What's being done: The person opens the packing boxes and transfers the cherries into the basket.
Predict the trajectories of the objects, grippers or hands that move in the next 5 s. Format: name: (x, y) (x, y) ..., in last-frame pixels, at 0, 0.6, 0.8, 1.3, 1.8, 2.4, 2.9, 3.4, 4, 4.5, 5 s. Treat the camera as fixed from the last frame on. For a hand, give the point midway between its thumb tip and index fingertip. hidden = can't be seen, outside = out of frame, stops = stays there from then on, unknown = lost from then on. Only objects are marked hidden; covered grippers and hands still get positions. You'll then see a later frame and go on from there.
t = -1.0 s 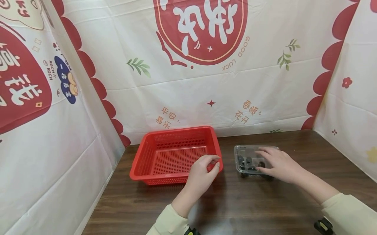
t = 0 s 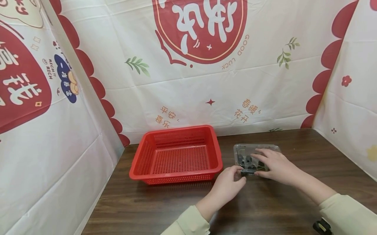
left hand: (251, 173) (245, 169) (243, 167) (246, 169) (248, 173) (255, 177) (247, 174) (242, 171) (244, 171) (246, 173) (250, 174)
right hand: (259, 164) (259, 166) (260, 167) (261, 168) (257, 166) (252, 164) (253, 165) (256, 168) (258, 172) stops

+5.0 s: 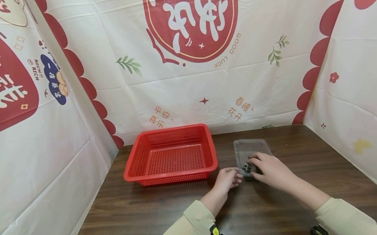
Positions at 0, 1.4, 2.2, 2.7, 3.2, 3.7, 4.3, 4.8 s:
left hand: (244, 171) (248, 173) (238, 169) (236, 169) (237, 170) (239, 171) stops
right hand: (255, 168) (254, 170) (262, 170) (266, 170) (270, 170) (267, 167) (246, 168) (241, 170)

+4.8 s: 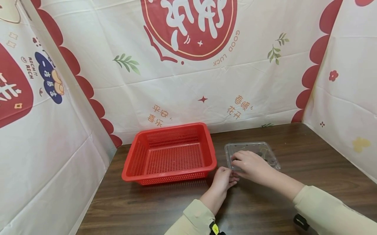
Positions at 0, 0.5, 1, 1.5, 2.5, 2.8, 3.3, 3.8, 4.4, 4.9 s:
right hand: (240, 169) (240, 170) (241, 171) (241, 170) (242, 165) (240, 165) (249, 167) (264, 169) (276, 169) (279, 170)

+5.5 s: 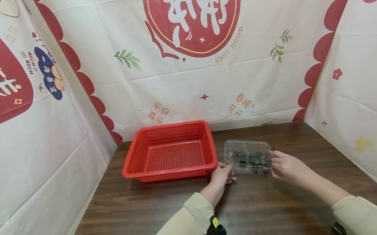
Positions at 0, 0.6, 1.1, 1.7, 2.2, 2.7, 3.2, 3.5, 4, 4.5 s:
left hand: (237, 165) (242, 166) (250, 168) stops
right hand: (280, 169) (279, 171) (276, 170) (276, 170) (275, 169) (276, 168) (275, 167) (275, 167) (273, 169) (271, 169)

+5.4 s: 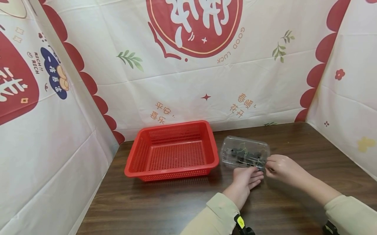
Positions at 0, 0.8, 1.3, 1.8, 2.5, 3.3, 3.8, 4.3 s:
left hand: (263, 168) (265, 168) (262, 165) (260, 162) (259, 162) (259, 165) (244, 162) (236, 160)
right hand: (274, 168) (269, 168) (267, 166) (265, 165) (266, 162) (272, 152) (272, 149) (273, 142)

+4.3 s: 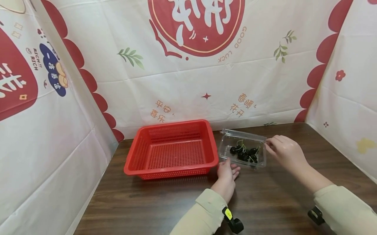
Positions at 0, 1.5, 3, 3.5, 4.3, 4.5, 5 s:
clear plastic clamshell box of cherries: (243, 149) (241, 143) (239, 139) (239, 141) (237, 144) stops
left hand: (236, 160) (240, 158) (239, 155) (243, 159) (245, 166) (246, 169) (245, 173)
right hand: (272, 143) (267, 123) (254, 120) (251, 129) (251, 142) stops

